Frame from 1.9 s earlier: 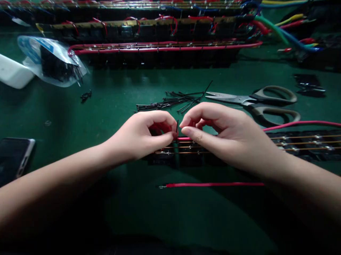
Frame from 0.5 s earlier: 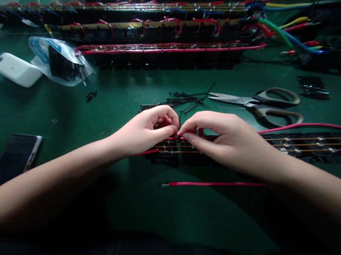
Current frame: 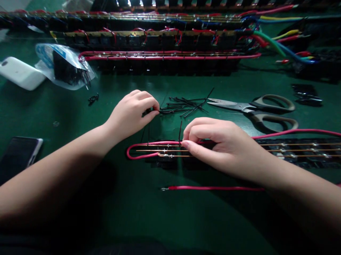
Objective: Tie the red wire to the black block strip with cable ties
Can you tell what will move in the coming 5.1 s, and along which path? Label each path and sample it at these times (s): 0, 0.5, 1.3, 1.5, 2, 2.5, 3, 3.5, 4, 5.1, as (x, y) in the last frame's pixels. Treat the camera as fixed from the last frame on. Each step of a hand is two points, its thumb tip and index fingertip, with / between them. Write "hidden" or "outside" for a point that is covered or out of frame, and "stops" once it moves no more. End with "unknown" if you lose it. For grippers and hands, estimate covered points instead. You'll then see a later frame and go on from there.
black cable tie: hidden hidden hidden (159, 110) (152, 106) (158, 110) (173, 127) (175, 126) (185, 124) (192, 115)
left hand: (156, 112)/(156, 111) (155, 108)/(156, 110) (154, 110)/(155, 104) (154, 108)/(156, 109) (152, 107)/(153, 109) (159, 112)/(158, 107) (178, 126)/(176, 121) (179, 130)/(179, 110) (176, 124)/(172, 123) (180, 162)/(172, 140)
right hand: (185, 142)/(192, 154) (183, 142)/(193, 154) (176, 143)/(186, 149) (177, 144)/(187, 148) (179, 143)/(188, 151) (180, 142)/(185, 148) (180, 144)/(179, 141) (181, 143)/(181, 145) (189, 129)/(186, 130) (202, 112)/(206, 112)

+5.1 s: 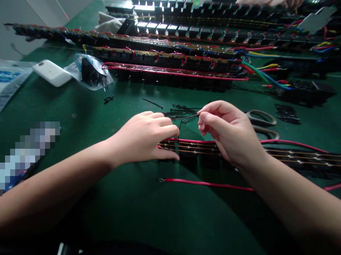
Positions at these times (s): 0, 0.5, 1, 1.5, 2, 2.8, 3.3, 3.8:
black cable tie: (191, 116) (190, 122) (190, 130) (187, 132) (189, 133) (184, 146) (181, 147) (180, 143)
left hand: (178, 155)/(173, 137) (156, 151)/(150, 141) (177, 154)/(171, 141) (177, 155)/(174, 142) (176, 155)/(176, 142) (175, 154)/(175, 142) (175, 154)/(176, 144) (170, 133)/(179, 135)
right hand: (198, 114)/(201, 114) (196, 121)/(197, 122) (196, 122)/(200, 123) (193, 123)/(198, 123) (193, 125)/(199, 125) (190, 147)/(194, 151) (187, 151)/(188, 155) (187, 151)/(189, 155)

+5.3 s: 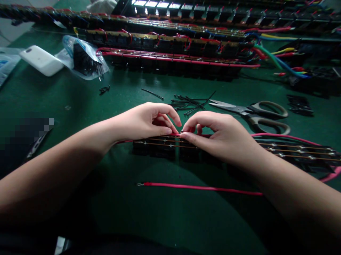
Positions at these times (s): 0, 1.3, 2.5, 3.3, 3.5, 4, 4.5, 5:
black cable tie: (180, 133) (180, 132) (184, 131) (184, 133) (185, 131) (182, 131) (185, 131) (182, 124)
left hand: (173, 132)/(179, 128) (176, 132)/(179, 134) (178, 128)/(183, 131) (173, 131)/(179, 135) (173, 131)/(178, 136) (175, 131)/(179, 134) (174, 132)/(182, 134) (181, 128)/(181, 129)
right hand: (182, 134)/(185, 136) (183, 134)/(184, 136) (189, 132)/(186, 134) (189, 129)/(190, 133) (189, 127)/(193, 129) (186, 131)/(182, 132) (194, 127)/(189, 131) (185, 127)/(185, 128)

